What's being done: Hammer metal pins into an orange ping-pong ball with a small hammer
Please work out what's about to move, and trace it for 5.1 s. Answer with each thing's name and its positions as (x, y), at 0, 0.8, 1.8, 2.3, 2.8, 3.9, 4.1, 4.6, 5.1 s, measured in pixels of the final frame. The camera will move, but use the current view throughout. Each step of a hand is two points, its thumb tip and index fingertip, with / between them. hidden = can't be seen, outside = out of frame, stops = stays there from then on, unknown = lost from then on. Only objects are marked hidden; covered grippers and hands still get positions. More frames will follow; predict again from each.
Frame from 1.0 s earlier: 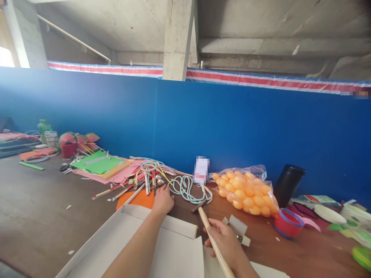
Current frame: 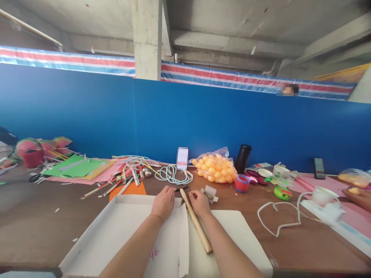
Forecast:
orange ping-pong ball: hidden hidden hidden hidden hidden hidden (234, 147) (199, 158) (210, 160)
left hand: (173, 193)/(176, 191) (180, 184)/(183, 180) (187, 186)/(191, 184) (188, 186)/(192, 185) stops

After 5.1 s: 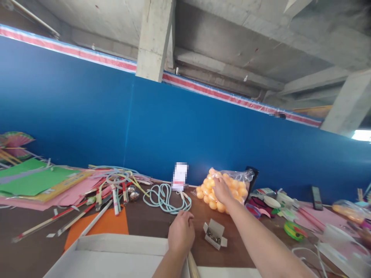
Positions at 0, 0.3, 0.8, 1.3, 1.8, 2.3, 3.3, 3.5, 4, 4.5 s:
orange ping-pong ball: (213, 181) (203, 180) (182, 208) (180, 207) (183, 209) (185, 211) (187, 212) (187, 212) (188, 211) (195, 213)
left hand: (188, 220)/(193, 218) (185, 216)/(191, 213) (186, 205)/(186, 204) (183, 204)/(181, 205) (188, 208)/(184, 207) (189, 208)/(186, 208) (191, 211)/(188, 210) (191, 211)/(189, 210) (193, 210)/(188, 208) (197, 213)/(194, 204)
right hand: (214, 186)/(211, 180) (203, 184)/(204, 176) (186, 212)/(184, 202) (217, 213)/(214, 214) (212, 230)/(211, 234) (209, 228)/(209, 233) (210, 222)/(210, 229) (208, 222)/(206, 225) (205, 218)/(204, 219) (204, 214)/(202, 218)

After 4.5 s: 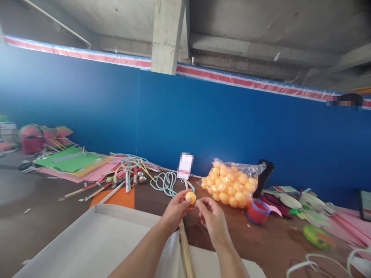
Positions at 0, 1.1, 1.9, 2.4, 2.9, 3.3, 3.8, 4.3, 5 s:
small hammer with wooden handle: (185, 246) (185, 246) (185, 246) (185, 246) (185, 246) (185, 246) (185, 246) (184, 244) (204, 218)
orange ping-pong ball: (191, 198) (192, 204) (191, 207) (190, 208) (190, 208) (191, 207) (190, 203) (177, 195) (174, 193)
small metal pin: (196, 201) (194, 204) hidden hidden hidden hidden (191, 203) (178, 194) (175, 192)
left hand: (192, 198)/(193, 191) (193, 210)/(195, 197) (192, 213)/(195, 203) (191, 213)/(194, 206) (191, 214)/(194, 205) (192, 213)/(194, 205) (190, 208)/(192, 198) (180, 195)/(178, 189) (177, 192)/(173, 187)
right hand: (199, 200)/(199, 204) (197, 204)/(194, 205) (195, 207)/(194, 209) (193, 207)/(193, 209) (193, 207)/(193, 208) (194, 206)/(194, 209) (198, 200)/(197, 202) (187, 251)/(185, 229) (195, 211)/(192, 206)

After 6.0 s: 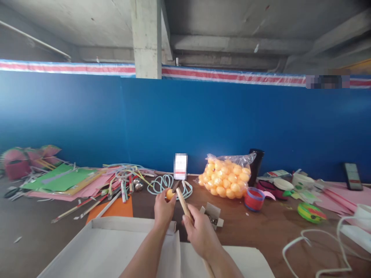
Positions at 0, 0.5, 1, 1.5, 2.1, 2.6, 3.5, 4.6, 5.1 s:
small hammer with wooden handle: (190, 219) (187, 219) (188, 217) (187, 219) (187, 218) (181, 218) (180, 241) (163, 242) (163, 242)
right hand: (187, 216)/(182, 204) (187, 219)/(180, 207) (188, 217)/(184, 203) (187, 218)/(182, 207) (188, 216)/(185, 204) (187, 217)/(183, 207) (186, 221)/(185, 221) (207, 214)/(208, 216) (211, 209)/(212, 214)

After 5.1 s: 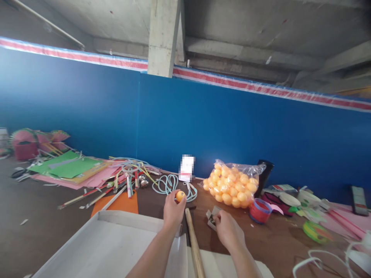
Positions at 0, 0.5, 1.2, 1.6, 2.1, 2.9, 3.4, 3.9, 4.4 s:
orange ping-pong ball: (180, 196) (183, 198) (199, 208) (200, 210) (201, 212) stops
small metal pin: (182, 195) (185, 197) (201, 208) (202, 210) (202, 211) (203, 212) (203, 212) hidden hidden
left hand: (184, 196)/(180, 191) (186, 197)/(183, 191) (203, 213)/(200, 200) (200, 218)/(202, 203) (199, 220)/(202, 204) (202, 220)/(203, 205) (202, 221)/(205, 206) stops
right hand: (217, 216)/(216, 221) (213, 210)/(212, 215) (207, 208)/(205, 208) (207, 209)/(205, 211) (208, 211)/(208, 214) stops

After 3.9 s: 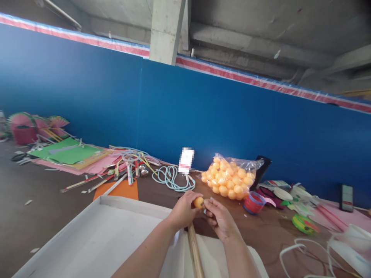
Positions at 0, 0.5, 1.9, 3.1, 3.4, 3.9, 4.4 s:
small hammer with wooden handle: (193, 242) (193, 242) (193, 242) (193, 242) (193, 242) (191, 223) (204, 208)
orange ping-pong ball: (199, 202) (199, 202) (197, 205) (198, 202) (196, 199) (185, 187) (178, 186)
small metal pin: (203, 202) (203, 202) hidden hidden hidden (186, 188) (180, 185)
left hand: (199, 211)/(204, 197) (199, 210)/(205, 197) (198, 211)/(203, 201) (198, 209)/(203, 196) (196, 206)/(200, 194) (187, 192)/(184, 181) (181, 188)/(178, 180)
right hand: (206, 200)/(205, 205) (206, 201)/(206, 205) (203, 202)/(203, 205) (202, 199)/(200, 202) (202, 197)/(199, 201) (191, 226)/(190, 220) (200, 207)/(199, 198)

